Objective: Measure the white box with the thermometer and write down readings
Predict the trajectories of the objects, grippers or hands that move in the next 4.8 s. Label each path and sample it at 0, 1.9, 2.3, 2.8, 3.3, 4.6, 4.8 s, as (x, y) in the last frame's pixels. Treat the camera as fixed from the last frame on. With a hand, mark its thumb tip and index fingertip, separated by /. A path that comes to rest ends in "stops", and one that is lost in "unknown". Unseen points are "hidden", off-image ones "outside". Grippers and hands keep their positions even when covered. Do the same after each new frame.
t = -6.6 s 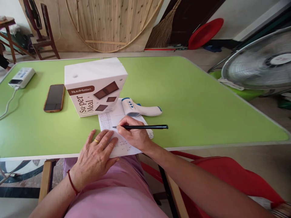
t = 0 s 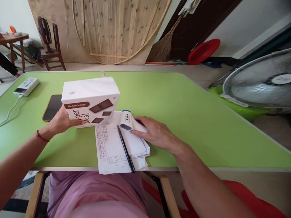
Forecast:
white Super Meal box: (90, 105) (99, 131) (100, 131) (99, 131) (99, 129) (104, 99) (104, 99)
white and blue infrared thermometer: (131, 123) (111, 179) (111, 178) (111, 179) hidden (139, 134) (139, 134)
black pen: (126, 149) (126, 149) (126, 149) (126, 149) (126, 149) (125, 150) (147, 155)
left hand: (87, 124)/(84, 109) (91, 144)/(87, 121) (91, 145)/(87, 122) (91, 142)/(88, 121) (94, 146)/(87, 135) (91, 123)/(84, 114) (96, 145)/(95, 143)
right hand: (132, 129)/(132, 122) (98, 189)/(102, 188) stops

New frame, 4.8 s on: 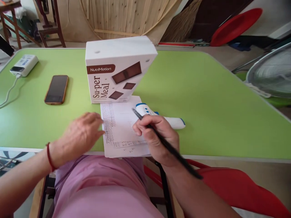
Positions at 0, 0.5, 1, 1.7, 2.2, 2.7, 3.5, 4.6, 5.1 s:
black pen: (163, 140) (154, 128) (149, 131) (148, 131) (147, 130) (150, 130) (152, 129) (139, 135) (125, 126)
left hand: (103, 130)/(102, 128) (112, 142)/(114, 142) (113, 143)/(114, 141) (113, 143)/(114, 140) (112, 143)/(114, 139) (112, 143)/(114, 138) (112, 143)/(113, 138) (120, 156)/(114, 139) (116, 155)/(110, 130)
right hand: (141, 130)/(137, 125) (123, 126)/(126, 127) (121, 126)/(124, 131) (120, 127)/(123, 132) (121, 126)/(124, 131) (122, 125)/(125, 130) (123, 124)/(127, 130) (131, 122)/(122, 118) (130, 117)/(117, 113)

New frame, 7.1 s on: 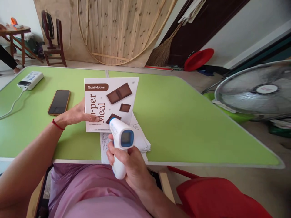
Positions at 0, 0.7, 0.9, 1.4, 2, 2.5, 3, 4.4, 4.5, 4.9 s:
white Super Meal box: (110, 104) (110, 104) (110, 104) (111, 105) (111, 105) (110, 106) (111, 106) (109, 95) stops
white and blue infrared thermometer: (121, 142) (116, 142) (116, 142) (117, 142) (117, 142) (116, 143) hidden (142, 125) stops
black pen: (121, 137) (121, 137) (121, 137) (121, 137) (121, 137) (121, 137) (121, 137) (137, 139) (141, 145) (141, 139)
left hand: (102, 122)/(104, 111) (102, 124)/(104, 114) (102, 125)/(106, 113) (101, 125)/(106, 115) (100, 126)/(107, 111) (100, 126)/(104, 115) (101, 125)/(107, 112) (91, 133)/(84, 130) (102, 144)/(99, 142) (112, 152)/(111, 151)
right hand: (109, 148)/(109, 142) (103, 148)/(107, 153) (103, 148)/(108, 155) (103, 149)/(108, 155) (103, 150)/(108, 157) (103, 151)/(104, 153) unknown

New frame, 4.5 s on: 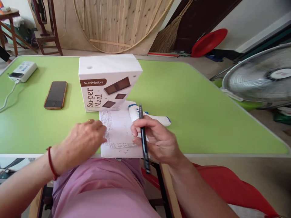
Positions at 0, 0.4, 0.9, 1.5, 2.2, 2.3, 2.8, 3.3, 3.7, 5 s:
black pen: (144, 138) (143, 132) (143, 135) (142, 136) (143, 136) (143, 136) (145, 135) (144, 136) (145, 135) (121, 135)
left hand: (102, 138)/(99, 135) (112, 146)/(112, 144) stops
right hand: (135, 136)/(130, 127) (121, 127)/(116, 127) (119, 131)/(121, 134) (118, 131)/(120, 136) (119, 131)/(121, 136) (119, 131)/(121, 136) (121, 130)/(122, 135) (120, 131)/(122, 136) (122, 130)/(124, 135) (134, 122)/(119, 114)

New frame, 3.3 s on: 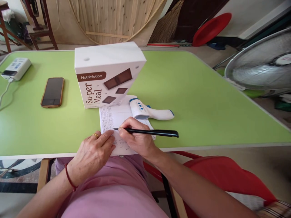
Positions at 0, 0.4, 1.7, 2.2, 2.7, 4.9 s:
white Super Meal box: (107, 78) (107, 78) hidden (106, 84) (102, 111) (99, 106)
white and blue infrared thermometer: (147, 112) (147, 112) (147, 112) (146, 105) (128, 166) (160, 100)
black pen: (146, 131) (148, 130) (122, 131) stops
right hand: (121, 127)/(124, 132) (123, 126)/(126, 131) (135, 117)/(120, 109) (148, 115)/(146, 105) (116, 172)/(108, 162) (150, 113)/(150, 102)

